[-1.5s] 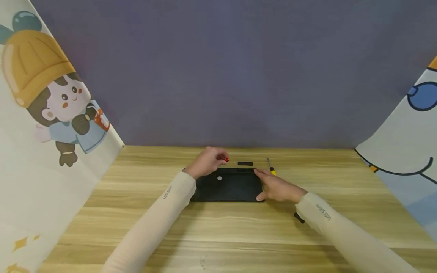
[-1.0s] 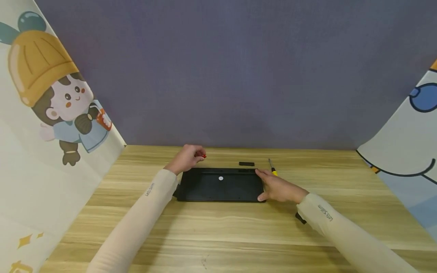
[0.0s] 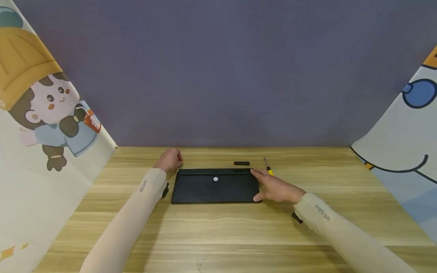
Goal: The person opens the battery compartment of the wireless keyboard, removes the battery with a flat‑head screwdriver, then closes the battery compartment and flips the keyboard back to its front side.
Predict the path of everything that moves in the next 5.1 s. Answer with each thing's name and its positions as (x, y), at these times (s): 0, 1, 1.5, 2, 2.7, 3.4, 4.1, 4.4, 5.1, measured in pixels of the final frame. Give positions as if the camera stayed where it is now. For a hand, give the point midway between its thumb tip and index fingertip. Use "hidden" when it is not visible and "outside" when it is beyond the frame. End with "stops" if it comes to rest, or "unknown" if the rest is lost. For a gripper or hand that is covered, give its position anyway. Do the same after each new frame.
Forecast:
left hand: (182, 163) (178, 156) (179, 174) (179, 189) stops
right hand: (254, 185) (254, 185) (255, 185) (254, 185) (254, 185) (248, 178) (244, 167) stops

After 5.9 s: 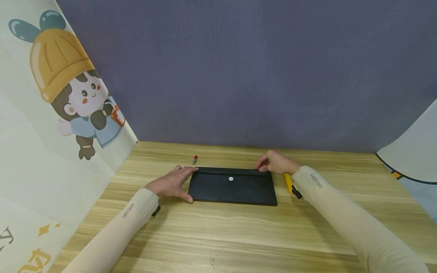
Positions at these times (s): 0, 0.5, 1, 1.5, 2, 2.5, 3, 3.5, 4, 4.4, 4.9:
right hand: (260, 171) (261, 171) (261, 172) (262, 174) (263, 175) (263, 175) (262, 179) (255, 186) (233, 192) (223, 192) (225, 187)

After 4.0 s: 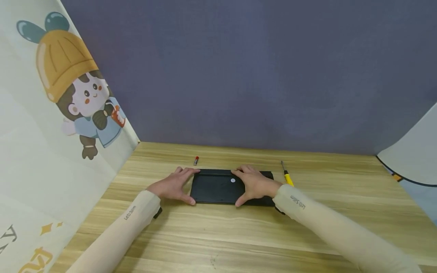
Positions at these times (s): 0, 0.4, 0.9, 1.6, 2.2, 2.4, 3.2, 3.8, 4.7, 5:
black wireless keyboard: (234, 187) (233, 187) (233, 183) (234, 175) (231, 170) (229, 169) (227, 168) (236, 167) (242, 165) (243, 165)
left hand: (199, 187) (199, 187) (200, 179) (198, 155) (204, 146) (208, 144) (222, 144) (233, 152) (240, 156) (241, 161)
right hand: (234, 188) (225, 188) (227, 184) (230, 173) (232, 169) (232, 168) (231, 169) (242, 160) (254, 141) (255, 139)

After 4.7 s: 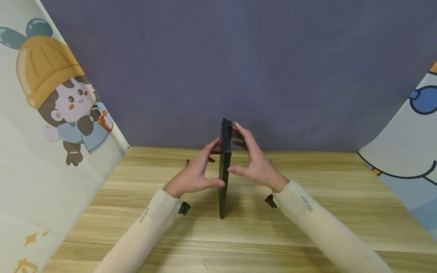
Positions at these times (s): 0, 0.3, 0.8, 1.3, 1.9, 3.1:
black wireless keyboard: (225, 168) (226, 168) (228, 168) (235, 168) (242, 170) (230, 181)
left hand: (223, 159) (225, 164) (228, 171) (232, 178) (225, 187) (204, 186)
right hand: (234, 144) (234, 142) (237, 140) (249, 140) (263, 148) (262, 178)

